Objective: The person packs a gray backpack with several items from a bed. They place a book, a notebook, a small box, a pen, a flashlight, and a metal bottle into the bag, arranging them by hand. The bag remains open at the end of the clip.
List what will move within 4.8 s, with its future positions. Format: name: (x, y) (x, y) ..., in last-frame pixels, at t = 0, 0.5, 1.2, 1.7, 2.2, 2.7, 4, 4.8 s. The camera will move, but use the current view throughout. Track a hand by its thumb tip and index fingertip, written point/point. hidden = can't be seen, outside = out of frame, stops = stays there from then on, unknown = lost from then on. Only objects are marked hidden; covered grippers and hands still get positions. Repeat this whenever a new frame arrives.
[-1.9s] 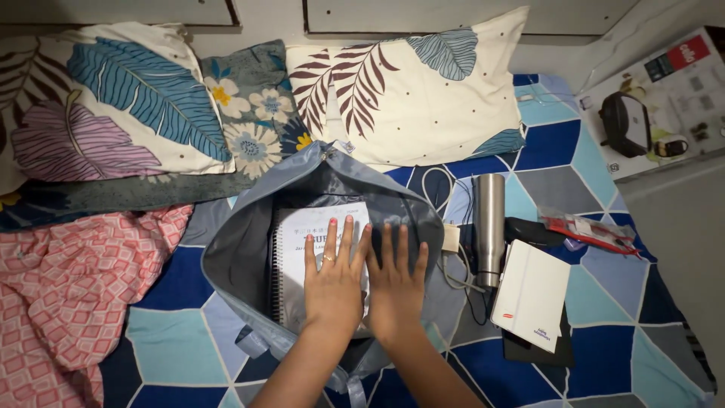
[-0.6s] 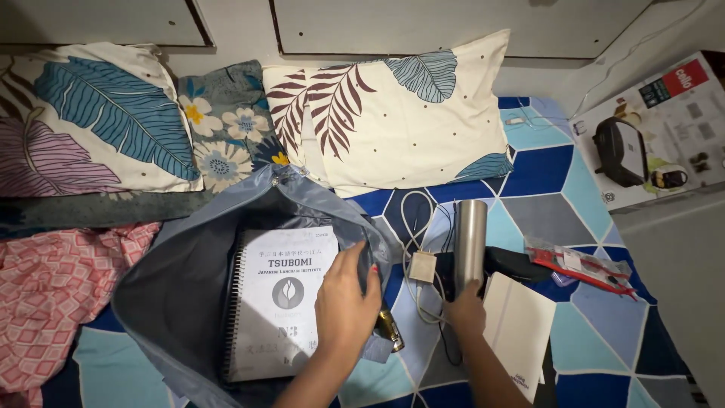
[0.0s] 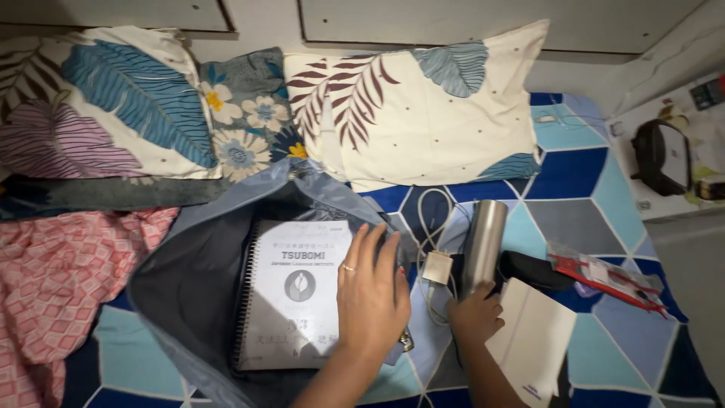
paperback book with portrait cover: hidden hidden hidden hidden (546, 330) (533, 324) (448, 277) (252, 254)
white hardcover notebook: (535, 340) (535, 340) (510, 322) (503, 322) (484, 304) (475, 314) (512, 335) (512, 335)
left hand: (401, 276)/(397, 241) (523, 337)/(540, 318) (512, 352)/(516, 312) (502, 353)/(480, 307) (518, 328)/(486, 318) (519, 333)/(482, 300) (440, 320)/(437, 284) (264, 261)/(255, 232)
right hand: (455, 302)/(495, 284) (493, 329)/(521, 316) (514, 349)/(556, 347) (517, 354)/(566, 354) (509, 346)/(522, 333) (507, 346)/(546, 344) (431, 382)/(473, 280) (282, 289)/(280, 249)

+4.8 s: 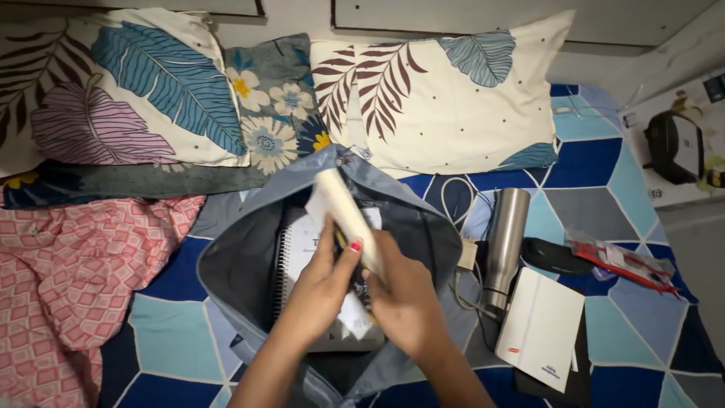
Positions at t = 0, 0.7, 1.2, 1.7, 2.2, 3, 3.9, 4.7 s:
paperback book with portrait cover: (346, 244) (310, 282) (318, 302) (322, 302) (318, 300) (311, 293) stops
white hardcover notebook: (542, 328) (542, 328) (542, 328) (542, 328) (542, 328) (542, 328) (542, 328) (524, 323)
left hand: (353, 250)/(333, 223) (318, 307)/(328, 282) (317, 326)/(322, 307) (316, 330)/(317, 311) (311, 325)/(314, 306) (377, 260)/(384, 202) (522, 261)/(574, 249) (516, 317)/(492, 329)
right hand: (373, 277)/(369, 239) (337, 293)/(341, 290) (342, 307)/(345, 305) (338, 315)/(349, 307) (332, 326)/(351, 302) (388, 252)/(400, 201) (673, 333)/(615, 278) (533, 364)/(574, 353)

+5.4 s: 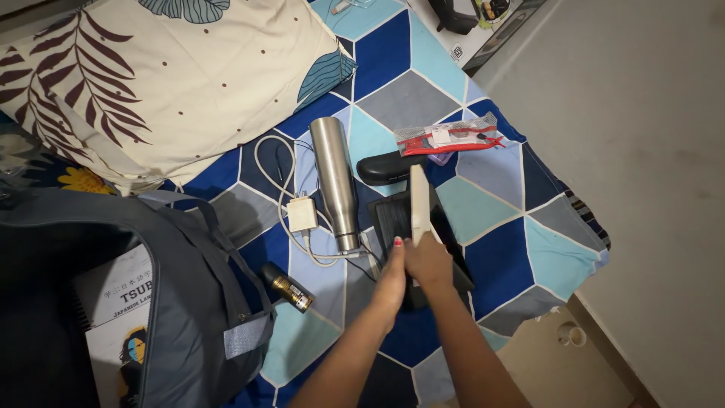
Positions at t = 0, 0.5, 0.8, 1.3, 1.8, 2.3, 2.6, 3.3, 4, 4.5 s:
paperback book with portrait cover: (121, 357) (121, 357) (121, 357) (121, 357) (121, 357) (121, 357) (121, 357) (121, 357) (139, 375) (41, 386)
white hardcover notebook: (420, 210) (426, 185) (330, 178) (155, 247) (183, 325) (217, 329) (220, 331) (224, 302) (249, 272) (256, 307)
left hand: (397, 242)/(405, 248) (381, 219)/(367, 210) (272, 237)/(270, 224) (56, 338)/(61, 316) (68, 365)/(49, 343) (162, 338)/(127, 362) (174, 346)/(127, 371) (168, 345)/(161, 343) (161, 343)/(155, 354) (88, 339)/(74, 337)
right hand: (404, 238)/(424, 243) (440, 222)/(439, 208) (370, 229)/(355, 206) (119, 309)/(123, 283) (103, 366)/(138, 345) (222, 340)/(241, 337) (231, 346)/(248, 350) (233, 303)/(239, 289) (240, 272)/(243, 250) (244, 328)/(250, 320)

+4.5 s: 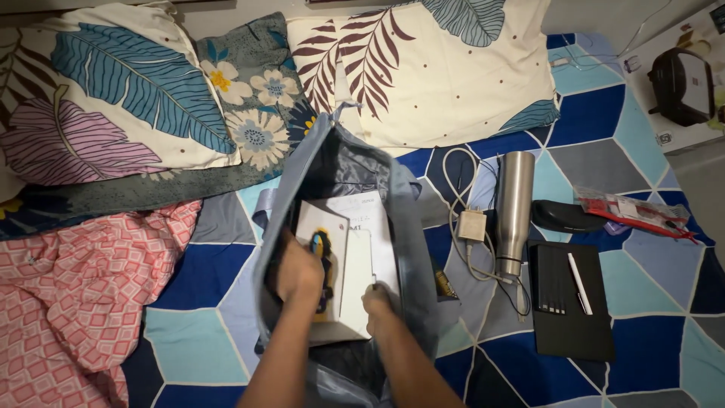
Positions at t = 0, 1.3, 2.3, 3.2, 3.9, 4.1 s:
gray fabric bag: (349, 261) (337, 277) (340, 271) (338, 256) (341, 259) (347, 259)
paperback book with portrait cover: (321, 266) (312, 337) (353, 344) (310, 351) (315, 347) (358, 348)
white hardcover notebook: (356, 281) (310, 331) hidden hidden hidden hidden
left hand: (305, 246)/(290, 239) outside/(361, 393) (336, 399)/(328, 381) outside outside (344, 360)/(341, 355)
right hand: (364, 294)/(368, 290) (353, 356)/(327, 328) (369, 356)/(352, 341) (332, 369)/(302, 342) (336, 364)/(312, 334) (345, 359)/(331, 312)

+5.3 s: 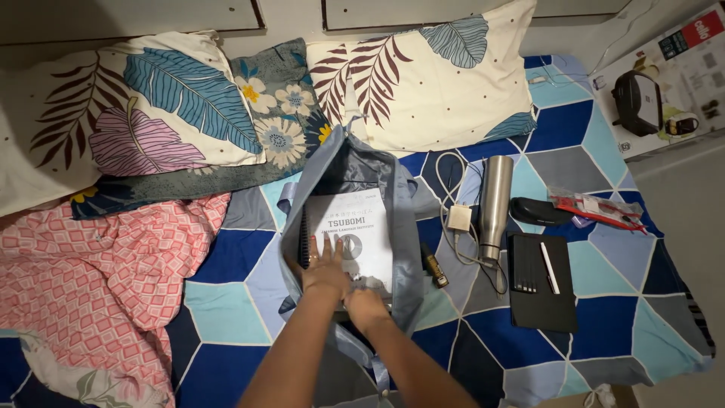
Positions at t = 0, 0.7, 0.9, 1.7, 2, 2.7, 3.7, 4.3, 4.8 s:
gray fabric bag: (351, 238) (351, 238) (351, 238) (357, 225) (364, 225) (363, 216) (353, 226) stops
paperback book with portrait cover: (343, 307) (383, 214) (383, 198) (380, 210) hidden hidden (345, 188) (345, 187) (350, 178)
white hardcover notebook: hidden (385, 200) (384, 184) (378, 183) hidden hidden (352, 151) stops
left hand: (344, 278)/(338, 241) (333, 189)/(322, 180) (338, 178)/(329, 164) (346, 125)/(356, 136) (351, 138)/(363, 151) (353, 130)/(353, 138) (332, 195)/(332, 179) stops
right hand: (355, 303)/(352, 302) (339, 210)/(341, 214) (337, 191)/(340, 191) (346, 212)/(345, 203) (337, 188)/(340, 172) (346, 191)/(348, 165) (361, 187)/(356, 175) (361, 186)/(364, 175) (363, 191)/(371, 176)

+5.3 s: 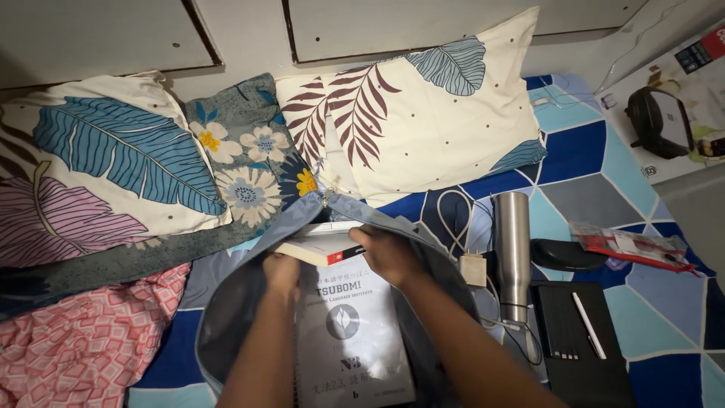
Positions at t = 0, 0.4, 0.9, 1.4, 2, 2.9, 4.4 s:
paperback book with portrait cover: (323, 249) (320, 245) (320, 240) (339, 235) (338, 236) (351, 237) (331, 238)
left hand: (296, 239)/(286, 234) (305, 245)/(289, 230) (308, 249)/(287, 248) (306, 242)/(321, 234) (294, 241)/(305, 232) (296, 240)/(302, 237) (321, 242)/(292, 255)
right hand: (367, 247)/(350, 234) (351, 238)/(338, 230) (343, 236)/(342, 232) (365, 251)/(361, 250) (360, 252)/(362, 244) (364, 249)/(378, 238) (355, 233)/(362, 239)

